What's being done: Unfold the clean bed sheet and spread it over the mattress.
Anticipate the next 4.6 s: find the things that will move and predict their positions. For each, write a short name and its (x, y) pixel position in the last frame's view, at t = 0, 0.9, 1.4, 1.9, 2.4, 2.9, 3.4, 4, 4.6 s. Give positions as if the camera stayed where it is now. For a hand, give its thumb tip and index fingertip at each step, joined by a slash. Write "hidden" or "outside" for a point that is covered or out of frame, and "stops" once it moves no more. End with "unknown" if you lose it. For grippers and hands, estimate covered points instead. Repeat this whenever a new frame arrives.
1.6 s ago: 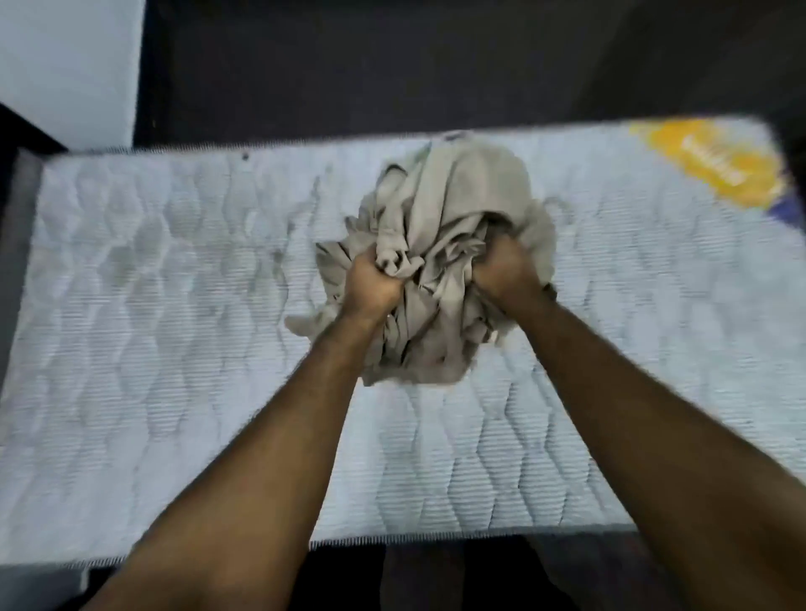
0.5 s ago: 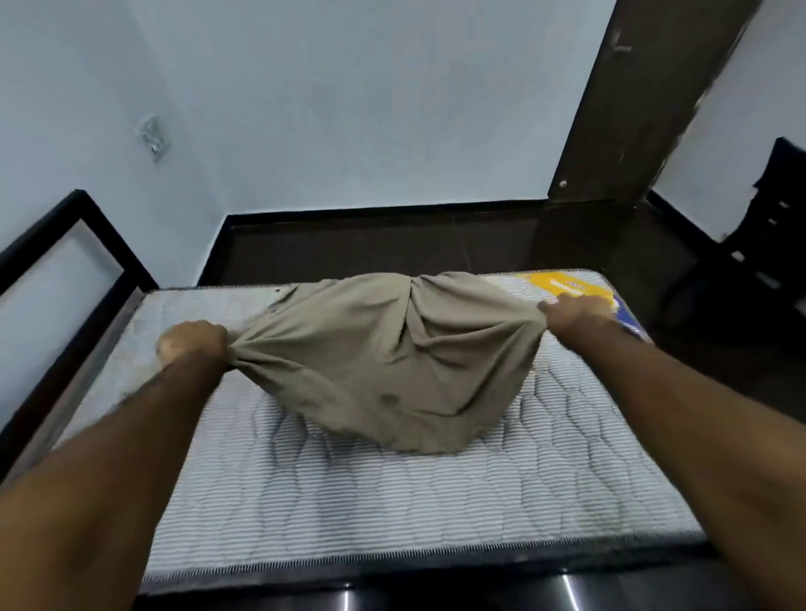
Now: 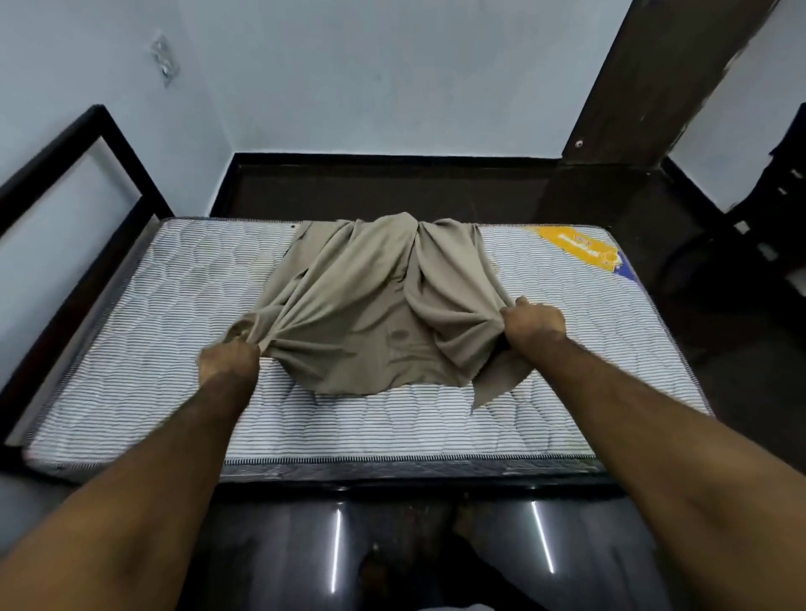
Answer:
beige striped bed sheet: (388, 306) (395, 429) (410, 432) (367, 387) (352, 334) (449, 310) (613, 308) (673, 299) (693, 273)
left hand: (246, 357)/(247, 354) (95, 553)/(85, 526) (281, 448)/(267, 431) (428, 366)/(436, 344) (495, 289)/(509, 294) (614, 294)/(577, 324) outside/(800, 346) (797, 289)/(776, 316) outside
right hand: (508, 316)/(505, 314) (582, 401)/(565, 392) (522, 421)/(527, 412) (415, 355)/(412, 358) (489, 317)/(469, 322) (616, 327)/(592, 336) (775, 288)/(714, 305) (801, 315)/(782, 315) (792, 276)/(778, 295)

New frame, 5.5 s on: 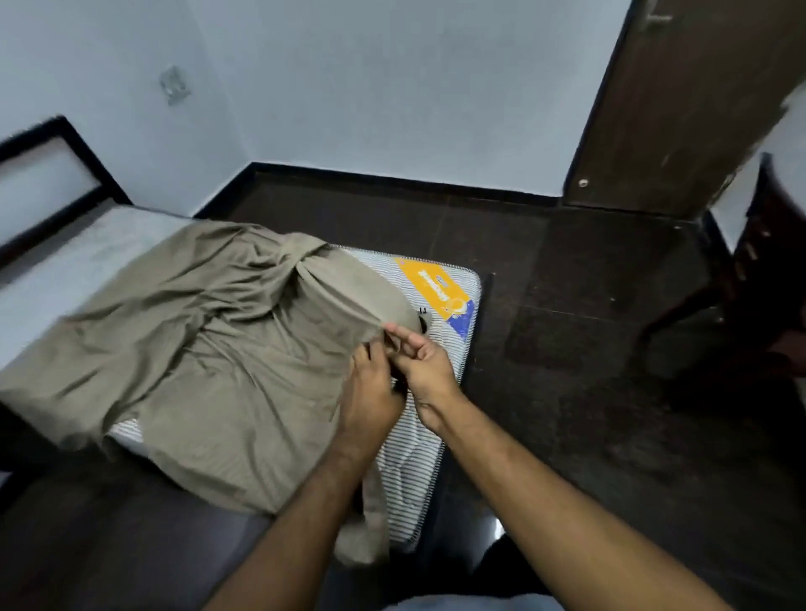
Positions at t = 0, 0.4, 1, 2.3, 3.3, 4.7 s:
beige striped bed sheet: (227, 346) (316, 306) (396, 248) (418, 179) (396, 241) (303, 343)
left hand: (397, 384)/(387, 344) (470, 295)/(467, 321) (511, 301)/(485, 295) (507, 181)/(511, 176) (519, 256)/(513, 254) (496, 446)/(492, 435)
right hand: (385, 360)/(385, 334) (465, 307)/(434, 324) (487, 234)/(484, 213) (507, 157)/(502, 157) (509, 245)/(511, 247) (502, 403)/(507, 404)

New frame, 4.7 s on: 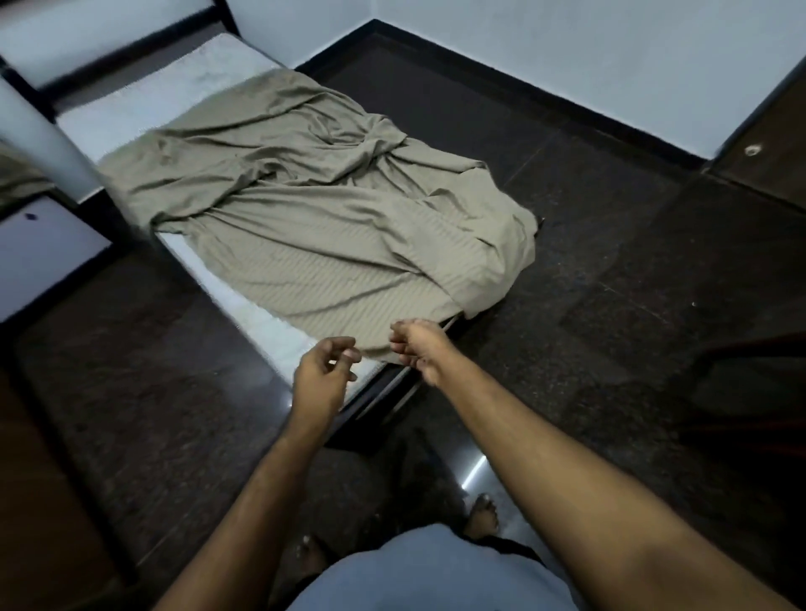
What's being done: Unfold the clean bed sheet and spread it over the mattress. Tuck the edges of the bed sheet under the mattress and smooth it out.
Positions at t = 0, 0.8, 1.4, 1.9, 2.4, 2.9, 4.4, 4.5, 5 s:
beige striped bed sheet: (334, 208) (334, 208) (334, 208) (350, 291) (356, 256) (345, 218) (349, 279) (350, 277) (365, 289)
left hand: (351, 358)/(354, 347) (196, 368)/(205, 346) (275, 344)/(292, 326) (285, 340)/(300, 322) (287, 342)/(302, 333) (275, 328)/(285, 325) (267, 405)/(279, 395) (270, 406)/(282, 393) (272, 409)/(291, 392)
right hand: (391, 328)/(391, 330) (266, 350)/(269, 351) (313, 362)/(330, 341) (333, 358)/(344, 347) (334, 353)/(337, 347) (306, 357)/(308, 353) (297, 416)/(312, 426) (298, 418)/(311, 423) (310, 471)/(314, 479)

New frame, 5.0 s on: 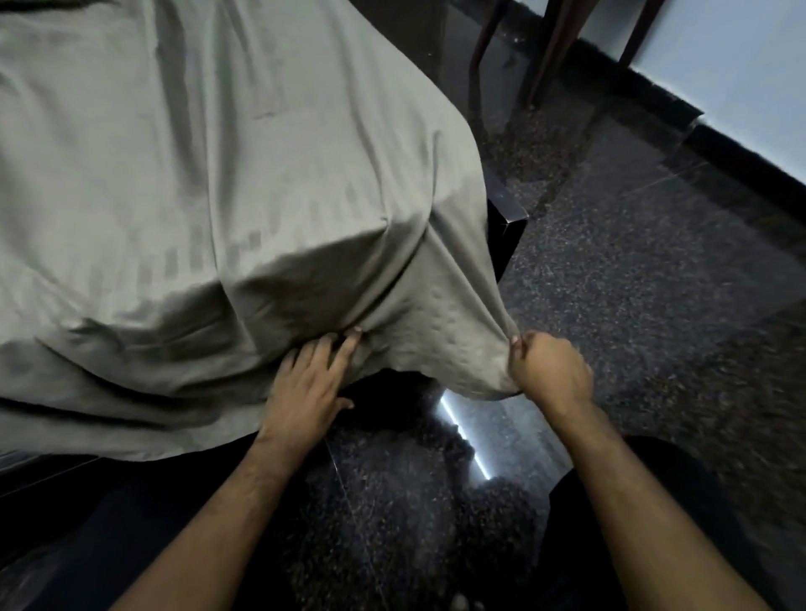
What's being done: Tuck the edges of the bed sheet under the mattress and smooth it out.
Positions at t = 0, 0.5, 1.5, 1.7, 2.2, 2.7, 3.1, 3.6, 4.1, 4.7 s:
beige striped bed sheet: (220, 202) (234, 205) (226, 219) (211, 202) (127, 155) (50, 164) (34, 173) (38, 162) (47, 159) (47, 160)
left hand: (349, 415)/(348, 327) (338, 375)/(343, 355) (357, 358)/(324, 350) (343, 350)/(324, 362) (205, 265)/(175, 250) (163, 225)/(160, 250) (74, 246)/(85, 279) (143, 260)/(103, 241) (127, 250)/(130, 235) (209, 269)/(199, 255)
right hand: (518, 337)/(526, 348) (460, 293)/(481, 295) (484, 302)/(498, 319) (461, 312)/(494, 298) (340, 232)/(345, 213) (314, 246)/(306, 232) (364, 219)/(372, 183) (469, 201)/(473, 196) (509, 199)/(501, 168) (448, 206)/(446, 199)

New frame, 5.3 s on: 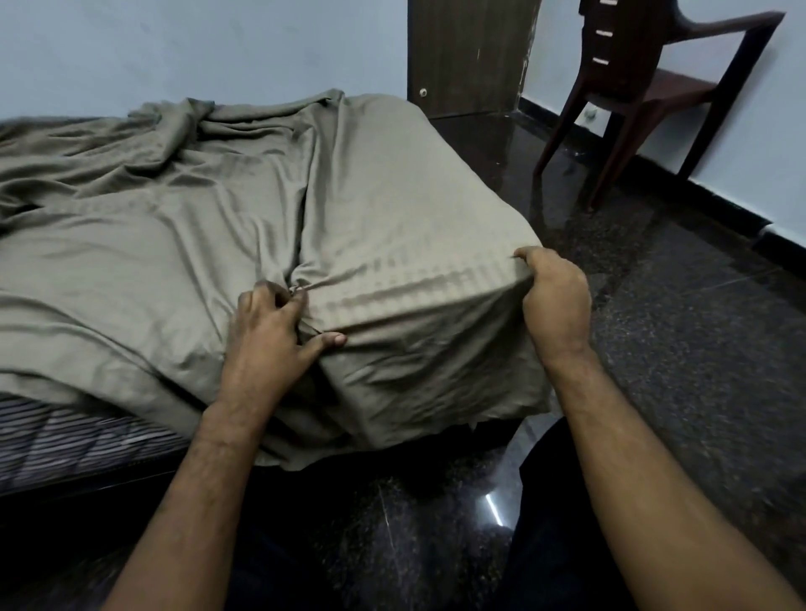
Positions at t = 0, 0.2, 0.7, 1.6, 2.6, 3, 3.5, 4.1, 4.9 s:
beige striped bed sheet: (258, 246) (268, 243) (289, 255) (325, 285) (322, 280) (310, 273) (306, 263) (302, 253) (279, 247)
left hand: (344, 332)/(303, 300) (342, 338)/(312, 297) (420, 433)/(414, 395) (430, 409)/(408, 402) (401, 404)/(390, 414) (377, 415)/(370, 420) (387, 394)/(377, 405) (382, 404)/(378, 407) (396, 412)/(379, 412)
right hand: (541, 282)/(522, 251) (521, 296)/(512, 264) (458, 404)/(458, 388) (450, 407)/(449, 390) (481, 389)/(489, 399) (473, 376)/(488, 392) (485, 391)/(491, 399) (460, 380)/(467, 378) (475, 383)/(482, 380)

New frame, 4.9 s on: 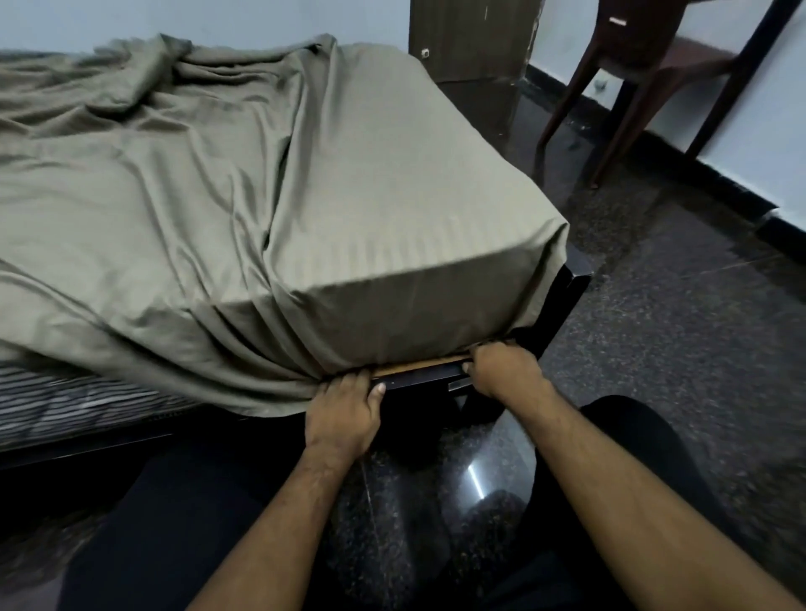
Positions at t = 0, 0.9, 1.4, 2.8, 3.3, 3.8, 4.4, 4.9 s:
beige striped bed sheet: (258, 202) (286, 193) (307, 199) (301, 200) (233, 195) (154, 214) (108, 240) (4, 293)
left hand: (383, 386)/(365, 386) (540, 252)/(543, 230) (548, 244)/(540, 228) (561, 204)/(544, 213) (314, 342)/(320, 309) (256, 353)/(274, 333) outside/(71, 350) outside
right hand: (468, 358)/(475, 356) (482, 312)/(532, 252) (475, 328)/(494, 302) (448, 372)/(463, 358) (390, 388)/(378, 369) (252, 425)/(245, 404) (236, 441)/(240, 438) (228, 438)/(231, 427)

